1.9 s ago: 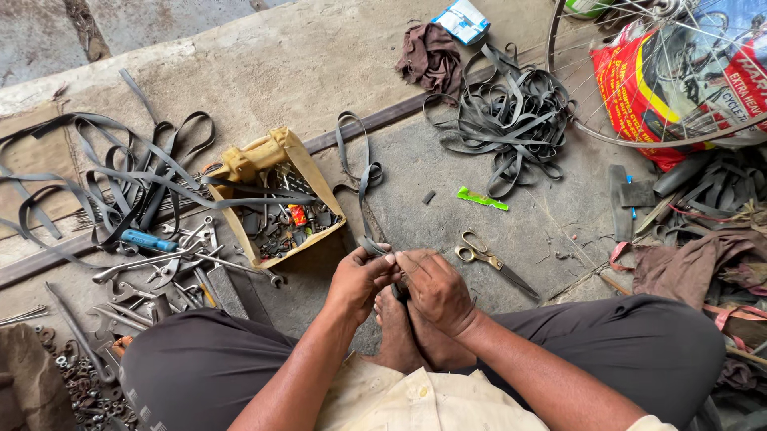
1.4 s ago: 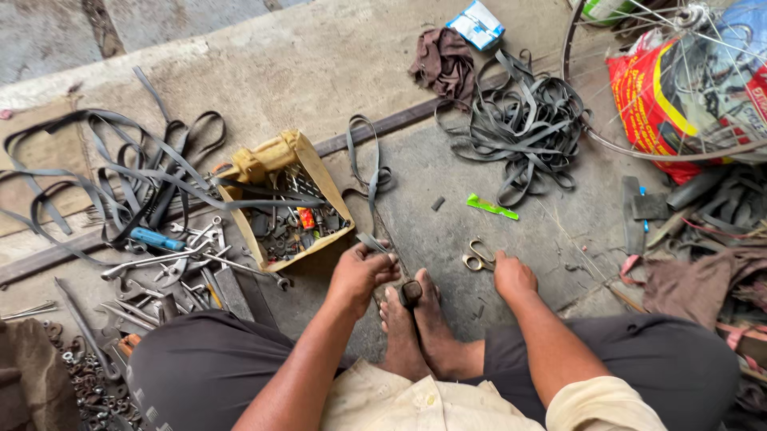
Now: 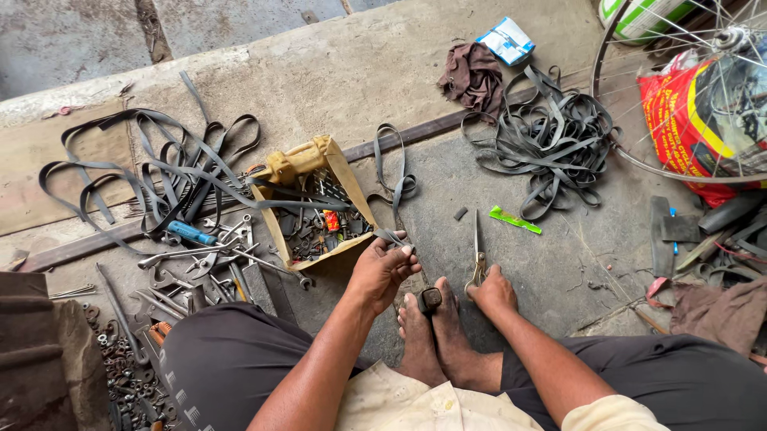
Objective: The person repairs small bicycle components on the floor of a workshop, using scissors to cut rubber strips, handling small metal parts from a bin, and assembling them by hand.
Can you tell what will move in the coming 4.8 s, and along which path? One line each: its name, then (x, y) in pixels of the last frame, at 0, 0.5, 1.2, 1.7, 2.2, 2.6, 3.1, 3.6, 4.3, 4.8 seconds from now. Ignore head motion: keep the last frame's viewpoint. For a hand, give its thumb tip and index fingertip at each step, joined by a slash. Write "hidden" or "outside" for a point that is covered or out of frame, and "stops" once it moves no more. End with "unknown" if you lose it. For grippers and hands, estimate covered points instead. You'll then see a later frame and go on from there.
brass-handled scissors: (478, 257) (446, 260) (438, 272) (438, 275) (490, 271) (490, 288) stops
short black rubber strip: (397, 195) (402, 199) (405, 197) (405, 197) (407, 194) (408, 194) (471, 160) (634, 46) hidden hidden
long black rubber strip: (254, 205) (254, 205) (254, 205) (254, 205) (254, 205) (254, 205) (254, 205) (255, 216) (344, 276) (514, 310)
left hand: (408, 248)/(405, 235) (407, 244)/(399, 229) (411, 248)/(402, 237) (412, 252)/(404, 242) (404, 241)/(415, 252) (438, 271)/(447, 285) (372, 224)/(392, 235) (377, 236)/(373, 235) (448, 277)/(449, 272) (404, 339)/(397, 342)
right hand: (471, 289)/(490, 274) (444, 291)/(456, 271) (438, 304)/(450, 279) (444, 301)/(450, 287) (483, 296)/(504, 279) (429, 267)/(424, 240) (540, 131)/(550, 121) (491, 173)/(503, 154) (441, 280)/(430, 234) (597, 277)/(592, 274)

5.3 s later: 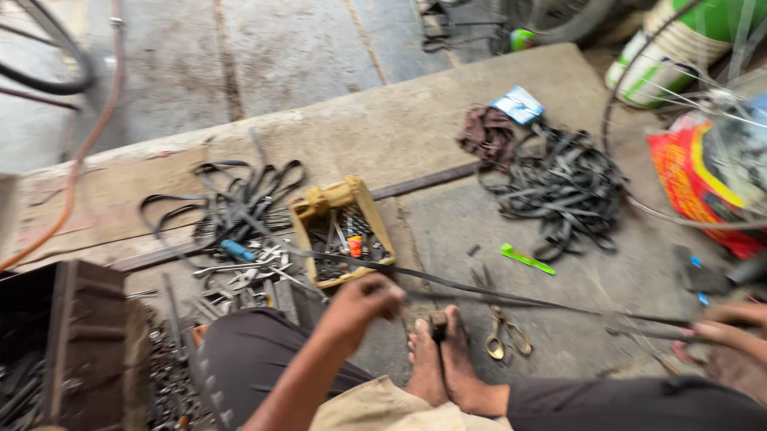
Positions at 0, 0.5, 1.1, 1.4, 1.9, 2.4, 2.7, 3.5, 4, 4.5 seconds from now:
long black rubber strip: (515, 298) (436, 295) (420, 297) (415, 284) (413, 287) (438, 314) (437, 313) (512, 292) (425, 270) (441, 289)
left hand: (399, 291)/(401, 295) (287, 277)/(285, 277) (126, 269)/(120, 271) (128, 244)/(122, 242) (227, 230)/(229, 236) (428, 318)/(424, 318) (423, 320)/(419, 317) (333, 295)/(330, 293) (329, 297)/(325, 295) (441, 295)/(434, 300)
right hand: (639, 353)/(649, 360) (575, 309)/(587, 326) (711, 318)/(735, 330) (691, 316)/(709, 328) (528, 298)/(533, 302) (450, 316)/(449, 317) (457, 317)/(457, 317) (728, 301)/(730, 302) (618, 255)/(629, 254) (457, 288)/(447, 275)

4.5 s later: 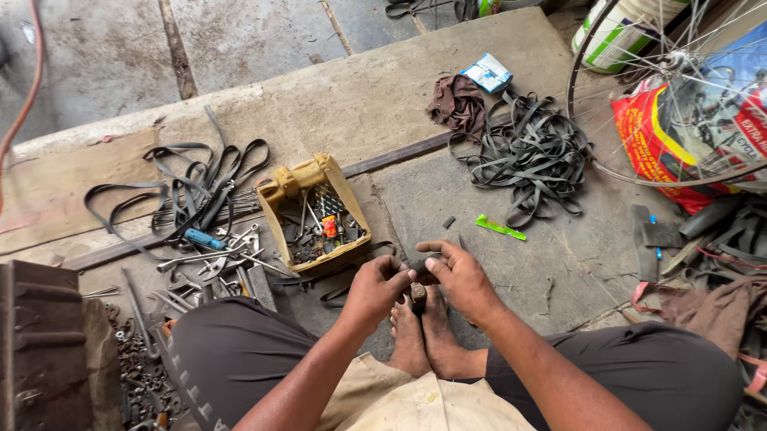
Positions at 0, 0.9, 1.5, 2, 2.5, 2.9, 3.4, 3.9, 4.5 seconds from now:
long black rubber strip: (413, 266) (408, 266) (407, 230) (399, 251) (369, 273) (340, 307) (350, 303) stops
left hand: (414, 271)/(407, 277) (400, 280)/(383, 270) (161, 271)/(122, 272) (196, 271)/(185, 260) (312, 330)/(321, 273) (415, 287)/(432, 295) (418, 295)/(429, 304) (420, 298)/(431, 308) (421, 303)/(431, 313)
right hand: (430, 263)/(419, 250) (441, 251)/(437, 230) (459, 279)/(440, 290) (441, 291)/(415, 309) (442, 287)/(434, 271) (422, 284)/(418, 267) (438, 263)/(428, 257) (428, 280)/(430, 261) (421, 287)/(414, 260)

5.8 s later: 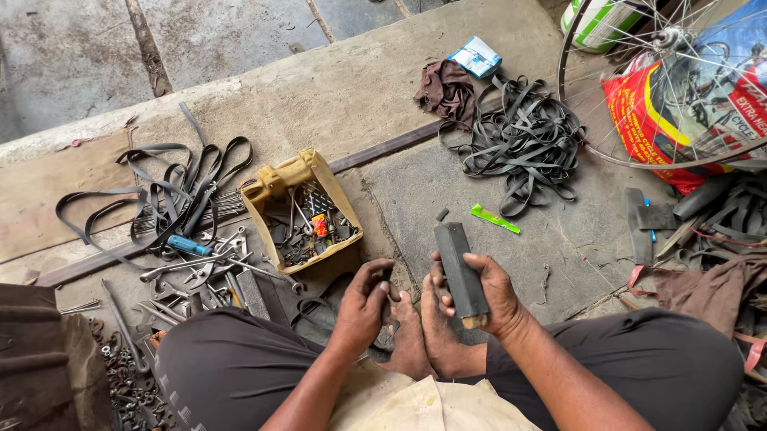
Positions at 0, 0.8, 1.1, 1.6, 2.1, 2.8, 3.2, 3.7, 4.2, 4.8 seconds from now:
sandpaper-wrapped wooden block: (460, 273) (444, 285) (434, 289) (429, 278) (436, 269) (429, 332) (434, 331) (430, 323) (441, 284) (445, 290)
left hand: (387, 284)/(392, 261) (399, 286)/(403, 279) (400, 287)/(403, 286) (412, 300)/(414, 290) (420, 308)/(424, 302) (410, 307)/(418, 296) (410, 310)/(418, 299) (412, 310)/(417, 300) (422, 313)/(423, 311) (408, 307)/(412, 300)
right hand: (470, 254)/(436, 257) (437, 283)/(432, 266) (426, 291)/(457, 240) (416, 267)/(432, 231) (428, 249)/(446, 219) (426, 307)/(440, 259) (431, 308)/(448, 263) (418, 299)/(432, 257) (429, 262)/(448, 229) (436, 275)/(456, 235)

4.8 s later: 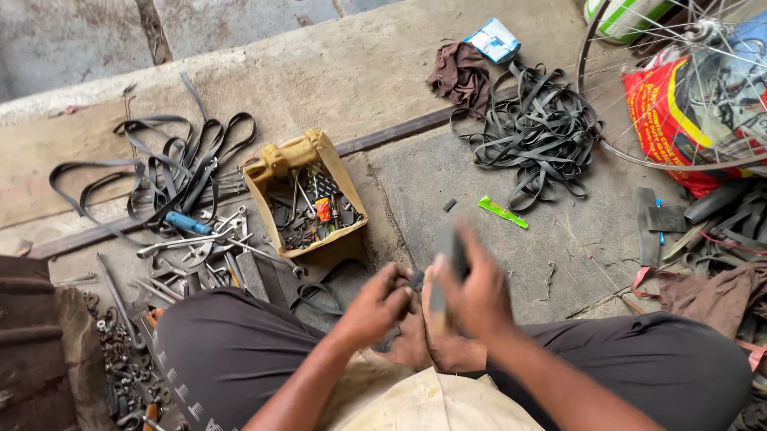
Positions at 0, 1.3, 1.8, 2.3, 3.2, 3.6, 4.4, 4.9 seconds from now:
sandpaper-wrapped wooden block: (448, 278) (438, 296) (423, 325) (431, 302) (445, 279) (462, 274) (442, 277) (452, 275)
left hand: (409, 293)/(413, 287) (407, 292)/(413, 282) (410, 294)/(418, 283) (415, 298)/(421, 290) (421, 309)/(432, 295) (407, 287)/(413, 258) (416, 287)/(418, 294) (407, 284)/(408, 284)
right hand: (440, 262)/(462, 223) (429, 277)/(446, 235) (412, 318)/(425, 261) (419, 298)/(430, 250) (442, 259)/(454, 234) (470, 256)/(455, 238) (422, 278)/(433, 247) (452, 266)/(455, 233)

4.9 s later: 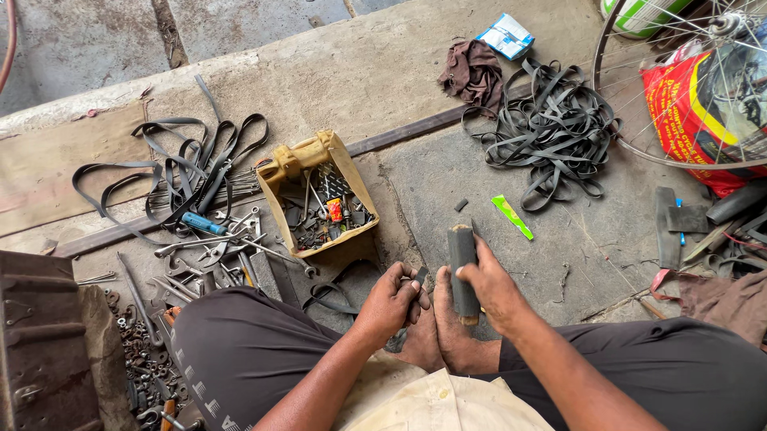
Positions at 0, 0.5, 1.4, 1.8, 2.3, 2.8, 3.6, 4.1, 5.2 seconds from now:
sandpaper-wrapped wooden block: (464, 274) (444, 288) (456, 266) (453, 268) (473, 250) (454, 310) (452, 303) (465, 255) (418, 288)
left hand: (417, 282)/(419, 283) (428, 291)/(429, 286) (435, 301)/(438, 298) (432, 297)/(438, 295) (433, 295)/(443, 288) (427, 293)/(434, 291) (423, 288)/(427, 287) (386, 266)/(389, 261) (404, 272)/(410, 270)
right hand: (464, 265)/(467, 232) (433, 279)/(450, 238) (450, 241)/(471, 211) (449, 245)/(465, 215) (470, 228)/(496, 196) (449, 296)/(462, 252) (457, 273)/(476, 236) (468, 242)/(468, 218) (422, 296)/(421, 275)

